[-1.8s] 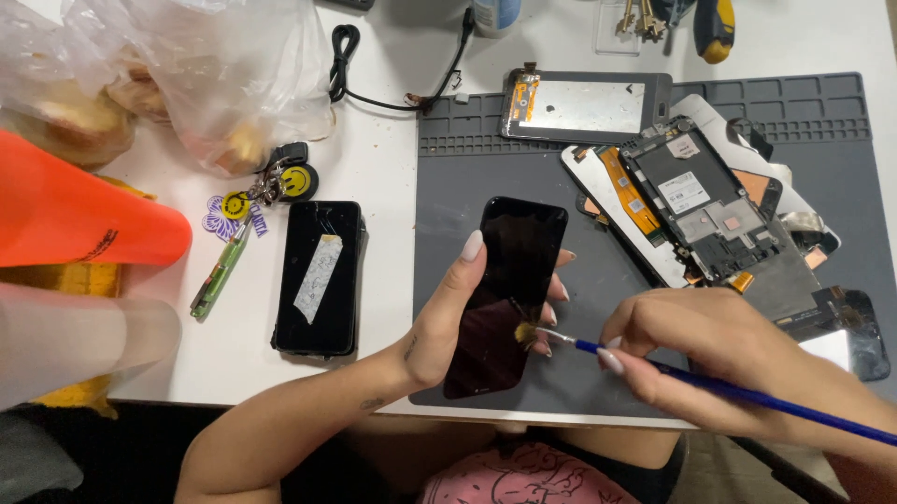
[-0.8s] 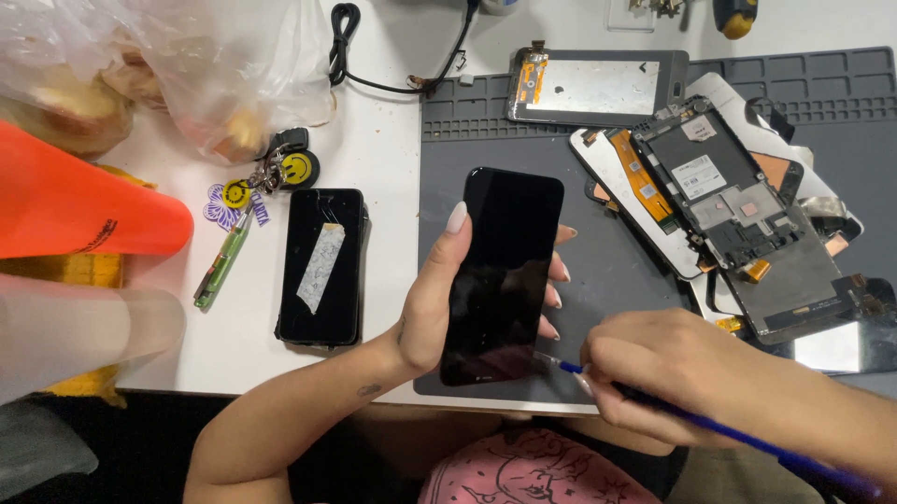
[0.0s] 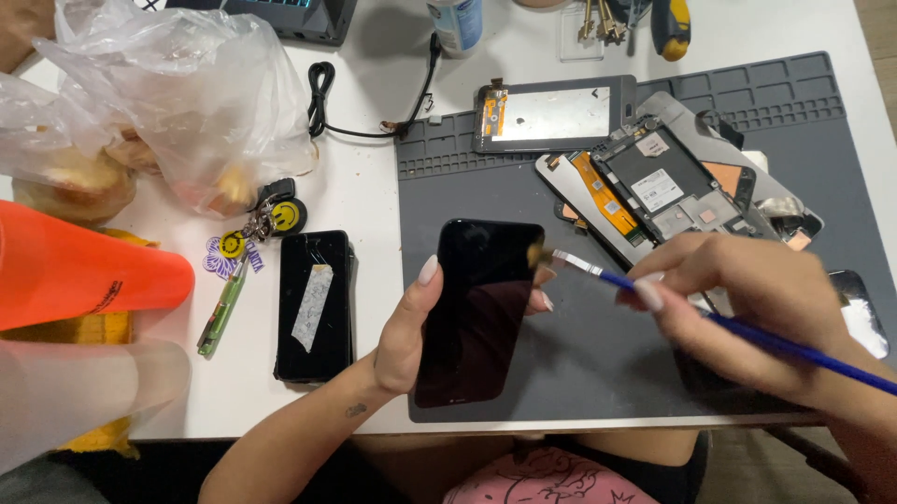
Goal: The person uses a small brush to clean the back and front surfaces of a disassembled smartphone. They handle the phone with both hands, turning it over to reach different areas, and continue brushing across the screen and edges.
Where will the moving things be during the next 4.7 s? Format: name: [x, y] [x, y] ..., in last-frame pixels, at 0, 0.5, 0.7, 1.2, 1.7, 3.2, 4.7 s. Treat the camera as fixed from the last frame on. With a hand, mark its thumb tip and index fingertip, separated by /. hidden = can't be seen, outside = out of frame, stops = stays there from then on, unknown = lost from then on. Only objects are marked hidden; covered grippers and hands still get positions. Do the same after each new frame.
black smartphone display assembly: [479, 314] [501, 308] [504, 324] [498, 334] [512, 340] [484, 334] [465, 329]
small blue-handled paintbrush: [722, 321] [769, 366] [800, 306] [808, 311] [791, 399] [805, 321] [733, 399]
left hand: [431, 261]/[528, 257] [493, 364]/[524, 257] [494, 395]/[534, 270] [492, 405]/[516, 268] [512, 417]/[525, 274] [410, 273]/[544, 289] [409, 260]/[540, 275]
right hand: [651, 302]/[659, 307] [694, 394]/[696, 374] [713, 301]/[750, 318] [713, 333]/[713, 296] [701, 415]/[662, 393] [693, 314]/[696, 303] [623, 382]/[637, 382]

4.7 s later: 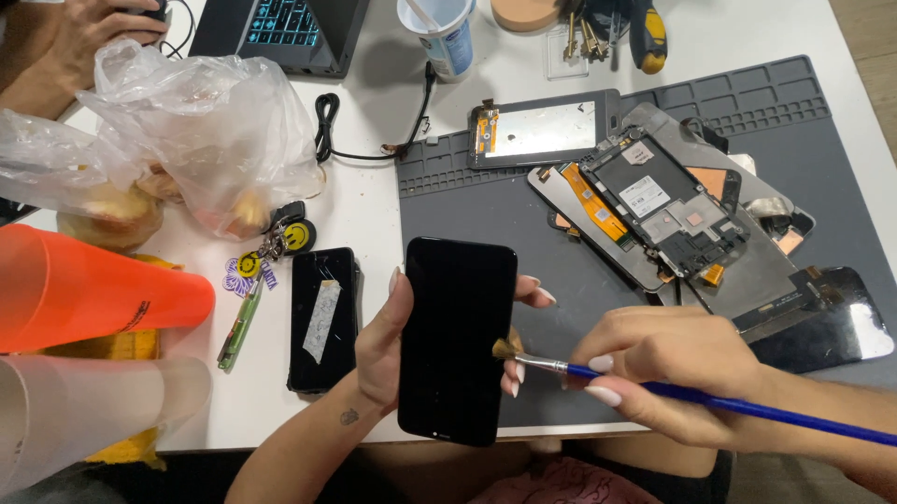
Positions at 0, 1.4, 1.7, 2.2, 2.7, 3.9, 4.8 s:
black smartphone display assembly: [457, 340] [414, 295] [414, 298] [412, 299] [413, 303] [446, 323] [475, 294]
small blue-handled paintbrush: [705, 399] [625, 439] [595, 446] [587, 450] [596, 437] [626, 425] [677, 294]
left hand: [401, 276]/[530, 286] [331, 245]/[433, 220] [330, 245]/[432, 222] [333, 250]/[426, 225] [352, 256]/[437, 220] [432, 309]/[476, 245] [517, 353]/[429, 245]
right hand: [601, 386]/[616, 386] [566, 414]/[596, 409] [526, 448]/[538, 410] [540, 445]/[548, 422] [535, 420]/[548, 410] [513, 405]/[518, 388] [547, 257]/[538, 257]

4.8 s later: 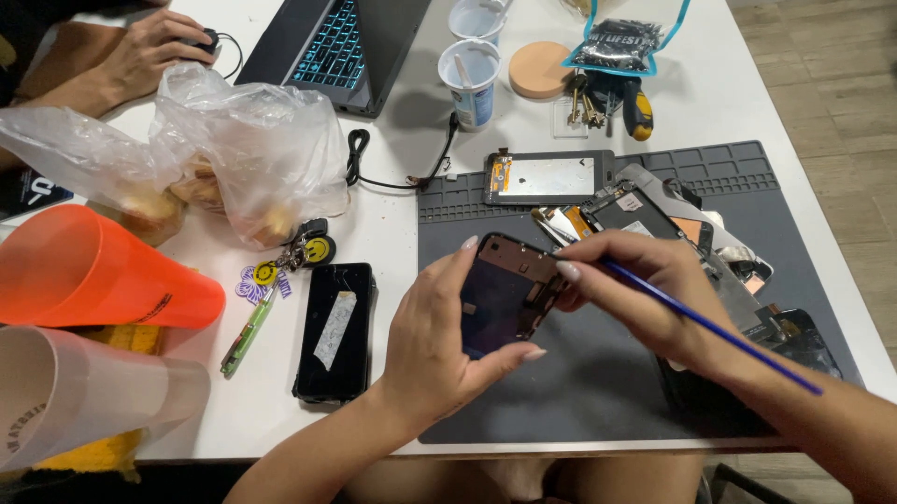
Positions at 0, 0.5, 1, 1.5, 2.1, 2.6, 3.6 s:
black smartphone display assembly: [502, 298] [516, 326] [511, 332] [519, 335] [522, 338] [523, 337] [516, 325]
small blue-handled paintbrush: [674, 305] [687, 266] [734, 254] [730, 312] [727, 360] [718, 393] [704, 390]
left hand: [536, 353]/[470, 249] [466, 304]/[564, 331] [475, 343]/[550, 316] [515, 350]/[552, 307] [528, 358]/[547, 298] [528, 357]/[545, 297] [526, 351]/[527, 281]
right hand: [566, 270]/[555, 273] [588, 254]/[569, 257] [702, 199]/[641, 169] [648, 293]/[668, 293] [651, 333]/[663, 336] [630, 370]/[662, 377] [640, 355]/[627, 351]

